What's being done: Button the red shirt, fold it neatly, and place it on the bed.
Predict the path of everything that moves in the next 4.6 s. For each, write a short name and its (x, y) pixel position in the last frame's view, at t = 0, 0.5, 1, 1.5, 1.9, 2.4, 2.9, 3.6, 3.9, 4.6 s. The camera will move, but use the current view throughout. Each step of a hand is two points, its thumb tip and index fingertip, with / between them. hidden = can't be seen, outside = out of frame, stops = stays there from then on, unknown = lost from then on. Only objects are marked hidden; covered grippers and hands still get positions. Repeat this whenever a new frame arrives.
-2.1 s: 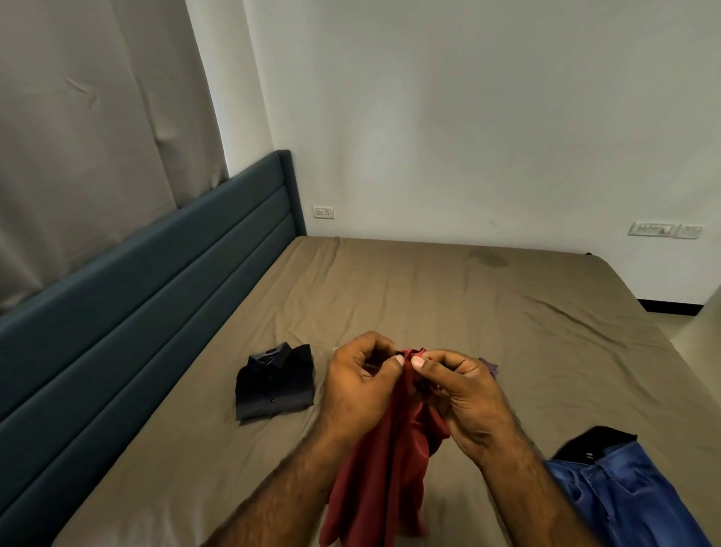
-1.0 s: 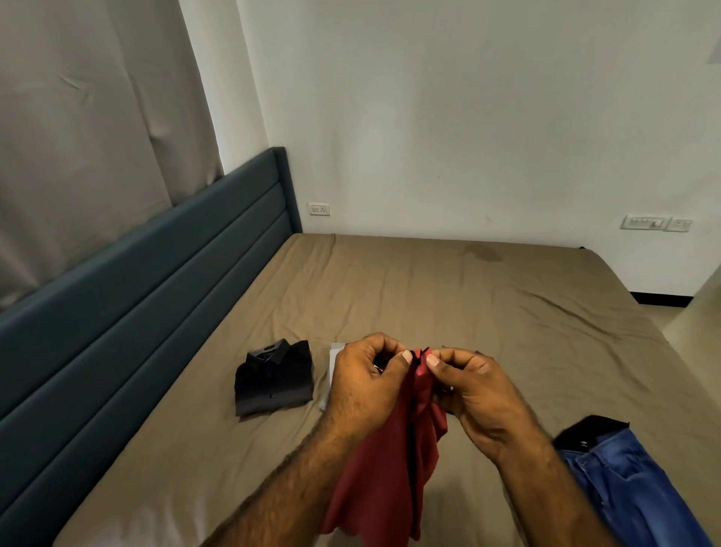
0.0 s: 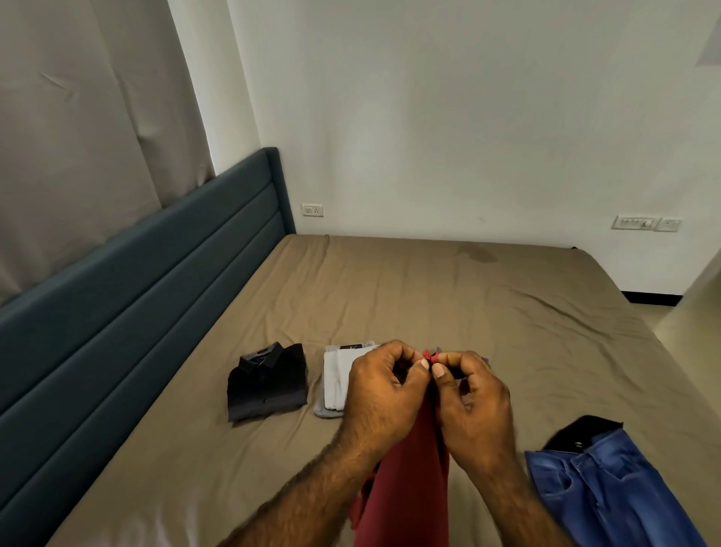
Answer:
red button-up shirt: (410, 474) (406, 456) (407, 453) (411, 458) (405, 459) (391, 457) (417, 467) (416, 410) (433, 421) (404, 449)
left hand: (420, 357)/(424, 367) (423, 353)/(435, 356) (422, 354)/(432, 359) (408, 352)/(416, 362) (411, 356)/(416, 365) (401, 340)/(403, 351) (434, 374)/(425, 382) (391, 321)/(396, 334) (407, 319)/(408, 331) (409, 327)/(407, 336)
right hand: (440, 365)/(432, 363) (442, 365)/(439, 355) (432, 368)/(431, 359) (427, 365)/(424, 349) (425, 352)/(422, 349) (412, 399)/(404, 397) (438, 378)/(428, 368) (497, 333)/(493, 335) (471, 318)/(464, 326) (448, 357)/(438, 358)

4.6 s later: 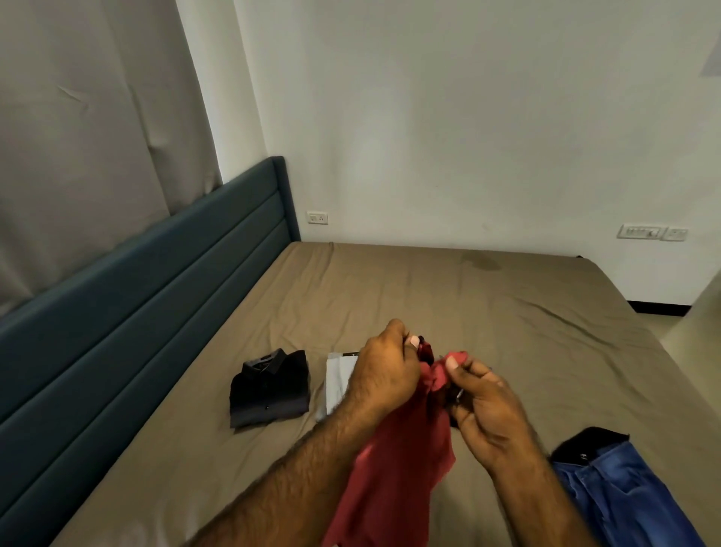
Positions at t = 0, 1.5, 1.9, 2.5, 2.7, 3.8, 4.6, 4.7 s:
red button-up shirt: (403, 457) (459, 412) (458, 436) (399, 453) (396, 454) (400, 417) (415, 437) (411, 443)
left hand: (409, 335)/(407, 343) (390, 321)/(389, 327) (467, 366)/(465, 369) (421, 354)/(422, 364) (430, 348)/(415, 371) (368, 310)/(371, 320) (416, 385)/(420, 376) (432, 373)/(432, 373)
right hand: (448, 365)/(438, 366) (526, 303)/(538, 291) (466, 318)/(463, 292) (434, 344)/(432, 360) (433, 344)/(429, 357) (487, 319)/(477, 321) (460, 301)/(458, 305) (432, 310)/(428, 317)

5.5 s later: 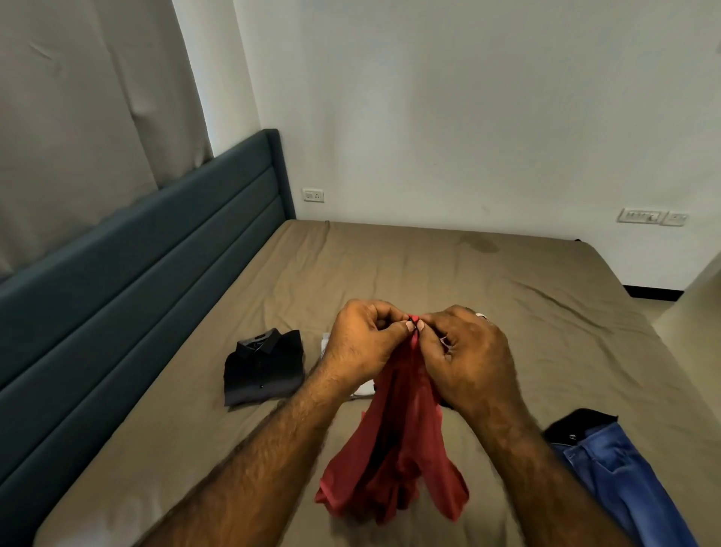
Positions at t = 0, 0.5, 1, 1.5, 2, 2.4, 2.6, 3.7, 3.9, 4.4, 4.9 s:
red button-up shirt: (397, 434) (373, 413) (390, 411) (383, 373) (371, 397) (407, 410) (428, 409) (450, 421) (438, 398) (396, 431) (398, 446)
left hand: (408, 322)/(409, 328) (364, 295)/(372, 290) (379, 334)/(377, 356) (362, 291)/(372, 297) (367, 285)/(359, 306) (412, 334)/(393, 334) (393, 311)/(396, 325) (416, 324)/(409, 325) (400, 274)/(397, 278) (374, 293)/(358, 303) (354, 347)/(351, 343)
right hand: (421, 325)/(416, 325) (456, 348)/(469, 374) (404, 348)/(406, 323) (414, 343)/(412, 317) (416, 320)/(412, 309) (430, 310)/(416, 298) (447, 310)/(433, 292) (483, 300)/(485, 289) (485, 284)/(486, 285) (457, 323)/(463, 328) (470, 343)/(479, 356)

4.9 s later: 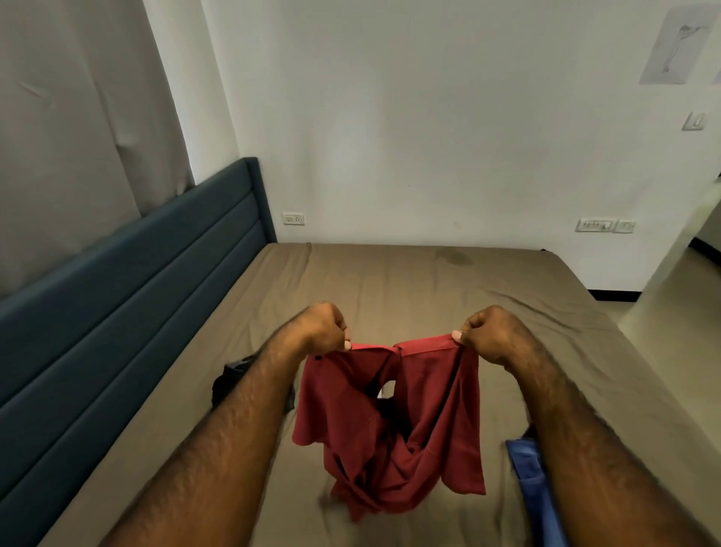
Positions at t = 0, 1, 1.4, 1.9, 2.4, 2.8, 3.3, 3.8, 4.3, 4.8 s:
red button-up shirt: (394, 434) (391, 441) (405, 451) (437, 441) (439, 435) (451, 451) (460, 455) (457, 457) (436, 454) (432, 443)
left hand: (349, 346)/(345, 343) (376, 331)/(371, 332) (404, 361)/(399, 363) (438, 351)/(439, 357) (440, 348)/(444, 354) (447, 352)/(441, 363) (459, 353)/(463, 360) (448, 360)/(434, 356) (380, 362)/(379, 361) (365, 358)/(367, 355)
right hand: (452, 335)/(461, 346) (440, 363)/(443, 373) (432, 344)/(429, 356) (448, 342)/(446, 344) (463, 346)/(454, 340) (455, 359)/(456, 355) (468, 356)/(464, 360) (467, 360)/(465, 352) (462, 358)/(461, 355) (461, 380)/(476, 392)

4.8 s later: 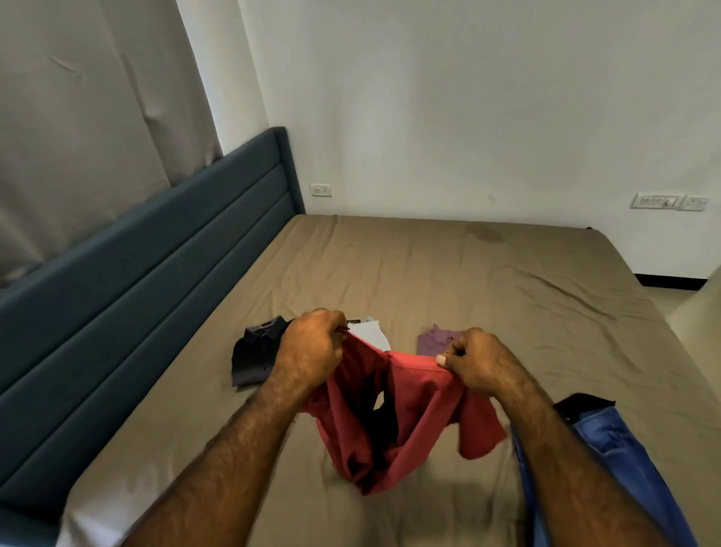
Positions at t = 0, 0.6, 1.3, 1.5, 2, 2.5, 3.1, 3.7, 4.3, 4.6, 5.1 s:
red button-up shirt: (400, 417) (410, 415) (423, 408) (420, 408) (421, 405) (421, 407) (414, 411) (407, 404) (405, 416) (411, 421) (427, 426)
left hand: (341, 330)/(345, 327) (390, 330)/(398, 325) (409, 320)/(410, 315) (411, 322)/(415, 316) (424, 322)/(428, 291) (428, 316)/(425, 318) (412, 319)/(413, 309) (387, 306)/(388, 298) (378, 318)/(394, 311) (385, 320)/(399, 313) (397, 329)/(408, 321)
right hand: (440, 359)/(453, 372) (416, 323)/(409, 334) (426, 318)/(421, 321) (426, 323)/(423, 321) (439, 322)/(434, 317) (438, 321)/(435, 314) (435, 314)/(431, 310) (429, 300)/(424, 316) (414, 307)/(415, 331) (419, 313)/(413, 321) (430, 326)/(422, 327)

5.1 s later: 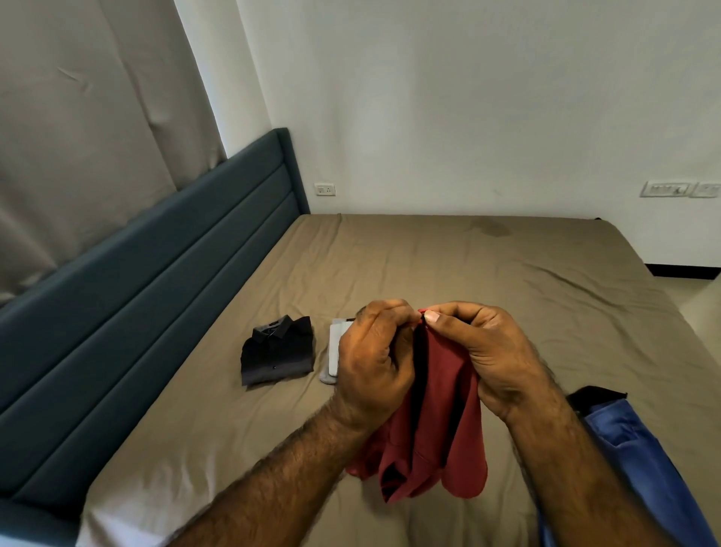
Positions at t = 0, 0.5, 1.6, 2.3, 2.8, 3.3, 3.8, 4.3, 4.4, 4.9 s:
red button-up shirt: (428, 417) (425, 429) (331, 399) (294, 386) (295, 383) (307, 395) (300, 398) (307, 399) (311, 400) (307, 404)
left hand: (397, 322)/(408, 315) (423, 326)/(423, 323) (353, 326)/(349, 332) (322, 320)/(320, 326) (318, 327)/(320, 336) (323, 342)/(320, 352) (323, 346)/(322, 355) (332, 351)/(327, 356) (332, 353)/(331, 358) (330, 345)/(332, 347)
right hand: (430, 319)/(422, 320) (441, 323)/(436, 324) (354, 299)/(358, 328) (321, 322)/(313, 312) (320, 321)/(314, 320) (346, 336)/(340, 350) (331, 340)/(323, 346) (338, 343)/(328, 340) (335, 348)/(328, 341) (334, 347)/(330, 337)

